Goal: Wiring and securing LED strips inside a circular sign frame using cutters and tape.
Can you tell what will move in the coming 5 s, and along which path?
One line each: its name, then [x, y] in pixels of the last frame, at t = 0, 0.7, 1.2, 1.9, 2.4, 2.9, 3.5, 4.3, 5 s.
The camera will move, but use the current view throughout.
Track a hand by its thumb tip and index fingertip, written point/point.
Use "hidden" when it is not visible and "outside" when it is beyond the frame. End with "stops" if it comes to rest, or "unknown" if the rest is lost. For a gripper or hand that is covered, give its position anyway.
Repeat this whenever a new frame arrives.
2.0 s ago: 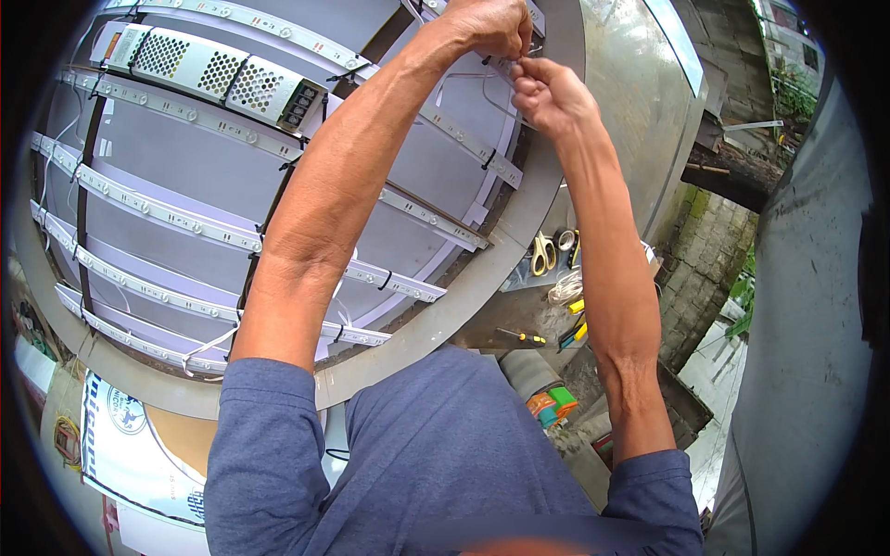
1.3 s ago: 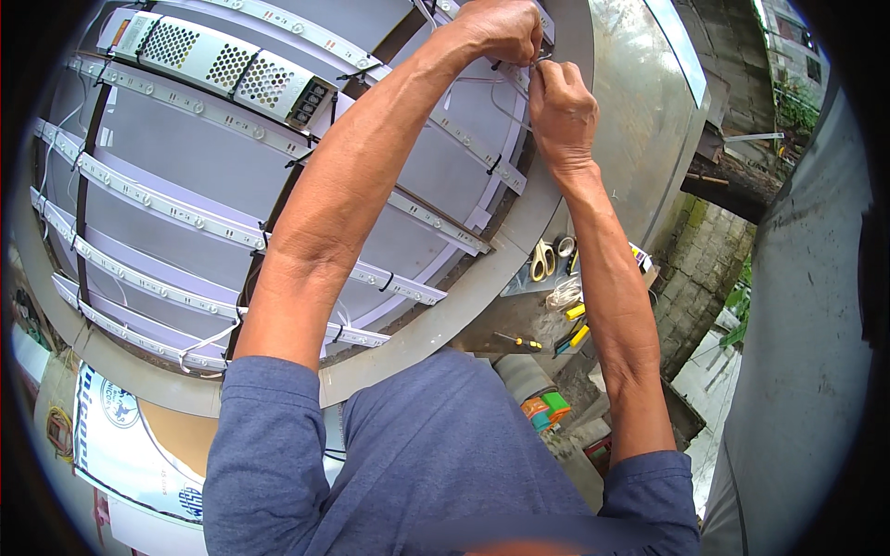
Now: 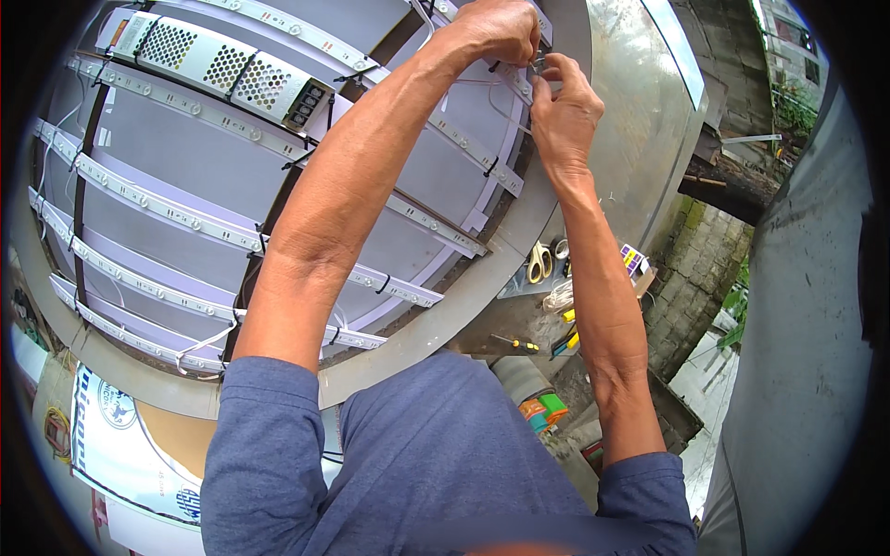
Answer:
thin white spliced wires: [531, 67] [528, 69] [529, 64] [529, 65] [526, 66] [530, 62] [530, 61] [524, 55] [512, 55]
left hand: [513, 54]/[520, 54] [517, 56]/[520, 54] [518, 51]/[515, 52] [515, 53]/[517, 53] [520, 52]/[515, 51] [523, 49]/[516, 46] [520, 56]/[519, 48] [504, 43]/[502, 35] [503, 48]/[494, 34]
right hand: [540, 78]/[547, 67] [535, 75]/[540, 78] [539, 69]/[542, 62] [542, 74]/[550, 65] [540, 67]/[543, 67] [539, 67]/[546, 64] [538, 61]/[540, 59] [534, 62]/[536, 56] [517, 55]/[521, 50]

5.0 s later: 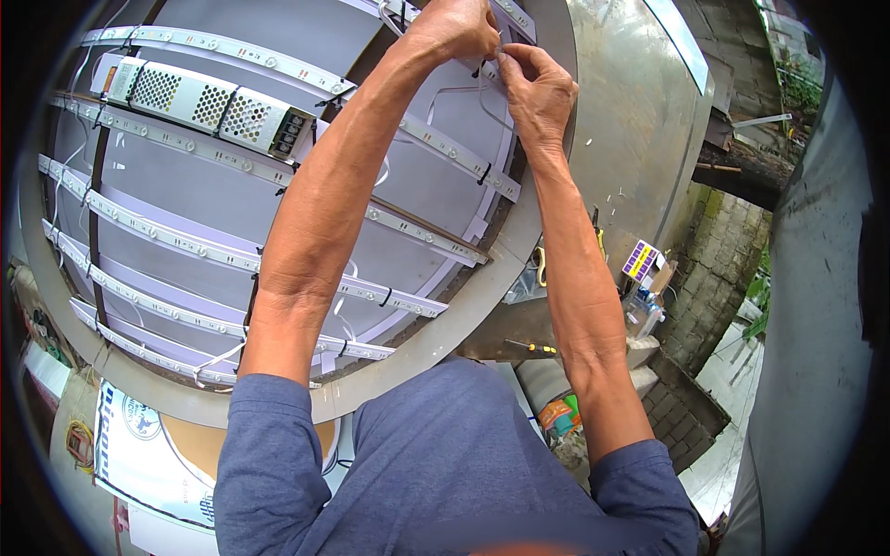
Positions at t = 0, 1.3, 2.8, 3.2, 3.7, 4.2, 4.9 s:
black electrical tape roll: [568, 250] [568, 250] [593, 262] [622, 367] [603, 407] [577, 385] [561, 406]
thin white spliced wires: [494, 57] [476, 68] [503, 133] stops
left hand: [488, 50]/[478, 36] [471, 45]/[463, 24] [542, 305]/[548, 281] [566, 341]/[565, 299] [565, 384]/[575, 356] [539, 342]/[544, 333] [533, 372]/[532, 355]
right hand: [502, 56]/[506, 50] [482, 52]/[477, 43] [572, 245]/[573, 241] [586, 340]/[593, 329] [575, 361]/[574, 357] [557, 346]/[570, 337] [560, 348]/[564, 346]

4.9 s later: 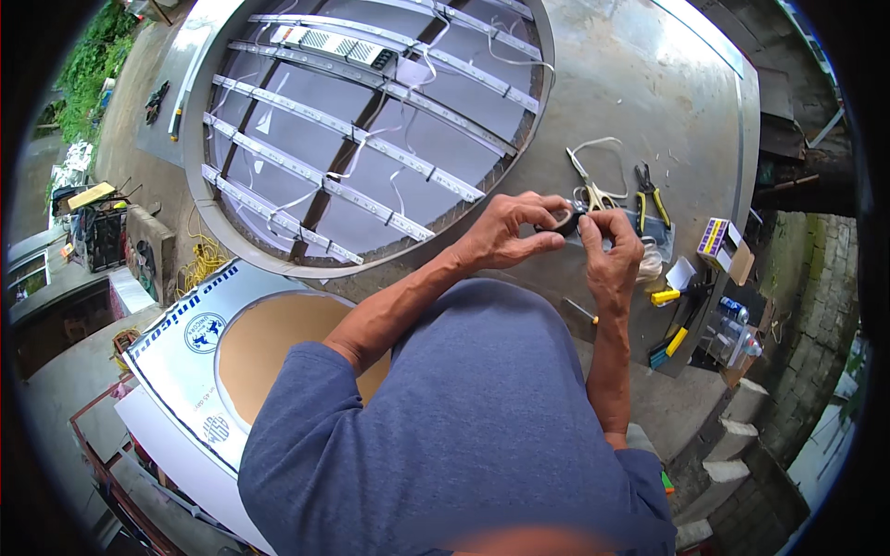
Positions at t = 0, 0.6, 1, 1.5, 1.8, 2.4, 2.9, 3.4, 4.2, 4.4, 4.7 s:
black electrical tape roll: [559, 221] [554, 234] [544, 247] [511, 293] [506, 290] [520, 291] [518, 281] [509, 244] [509, 257] stops
cream-handled scissors: [592, 190] [592, 190] [592, 190] [592, 190] [592, 190] [592, 190] [590, 194] [609, 247] [586, 283] stops
left hand: [556, 247]/[556, 232] [558, 247]/[545, 243] [555, 253]/[544, 254] [550, 283]/[529, 269] [545, 279]/[524, 269] [557, 290]/[578, 244] [553, 281]/[577, 232] [541, 240]/[565, 157] [541, 268]/[590, 179] stops
right hand: [583, 221]/[588, 220] [603, 227]/[603, 231] [612, 234]/[612, 239] [595, 234]/[592, 237] [586, 233]/[584, 236] [580, 226]/[574, 241] [593, 212]/[602, 208] [605, 261]/[601, 254] [587, 319]/[581, 296] stops

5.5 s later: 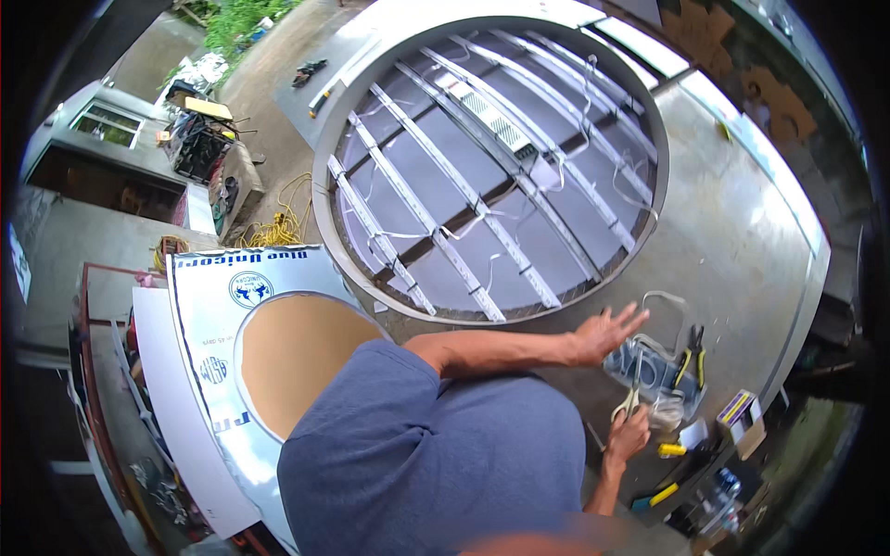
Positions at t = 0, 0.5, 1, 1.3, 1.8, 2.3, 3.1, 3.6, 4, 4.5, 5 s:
cream-handled scissors: [631, 399] [608, 407] stops
short strip of black tape: hidden hidden hidden hidden [632, 205] [622, 182] [626, 164] [627, 170] [629, 171] [626, 187] [619, 174]
thin white spliced wires: [620, 188] [620, 188] [620, 188] [620, 188] [607, 170] [615, 186] [614, 179] stops
left hand: [599, 356]/[645, 310] [609, 364]/[626, 310] [633, 319]/[632, 277] [628, 308]/[627, 264] [615, 153]/[611, 135] [621, 165]/[619, 160] [627, 157]/[627, 152] [617, 149]/[623, 141] [615, 146]/[623, 144] [618, 173]/[617, 165] [614, 167]/[616, 160]
right hand: [620, 414]/[636, 408] [624, 382]/[647, 368] [618, 312]/[636, 299] [621, 303]/[624, 304] [637, 201]/[633, 202] [627, 178]/[628, 183] [627, 163]/[629, 165] [627, 168]/[630, 171] [628, 169]/[631, 172] [628, 185]/[628, 186] [622, 176]/[618, 178]

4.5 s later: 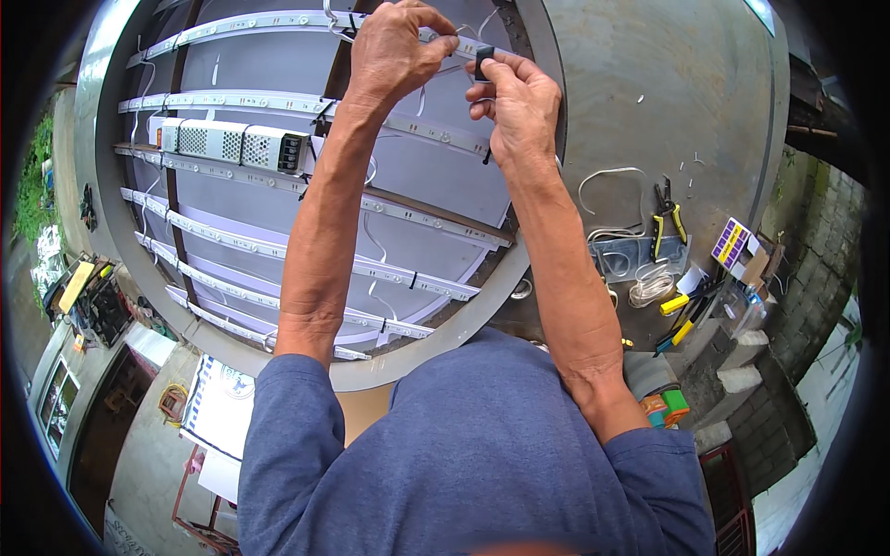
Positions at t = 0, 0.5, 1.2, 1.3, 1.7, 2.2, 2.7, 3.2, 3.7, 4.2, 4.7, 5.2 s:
short strip of black tape: [483, 63] [458, 44] [455, 49] [457, 50] [461, 41] [462, 39] [469, 44] [466, 35] [460, 37] [460, 47] stops
right hand: [485, 60]/[485, 55] [465, 47]/[460, 50] [465, 54]/[461, 56] [467, 55]/[464, 57] [470, 39]/[468, 43] [469, 40]/[463, 46] [483, 27]/[475, 43] [468, 36]/[477, 46] [461, 38]/[462, 47] [481, 17]/[475, 1] [467, 29]/[464, 29] [466, 24]/[468, 29]

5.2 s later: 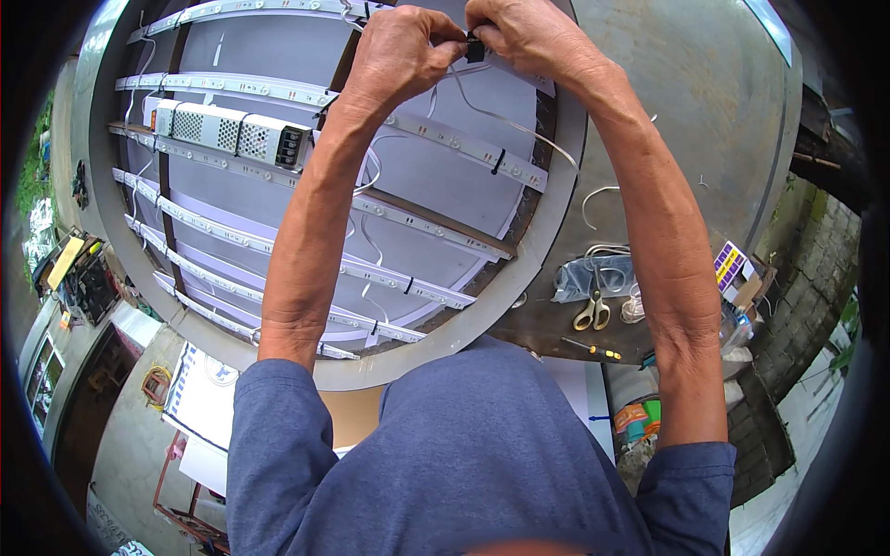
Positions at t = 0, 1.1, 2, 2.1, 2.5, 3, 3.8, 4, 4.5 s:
short strip of black tape: [474, 50] [473, 51] [470, 45] [474, 45] [467, 51] [473, 53] [475, 48] [479, 46] [481, 33]
right hand: [485, 25]/[486, 31] [500, 30]/[490, 31] [494, 23]/[479, 21] [497, 28]/[482, 24] [494, 35]/[480, 29] [490, 39]/[481, 35] [487, 32]/[474, 27] [502, 38]/[490, 31] [489, 36]/[477, 27]

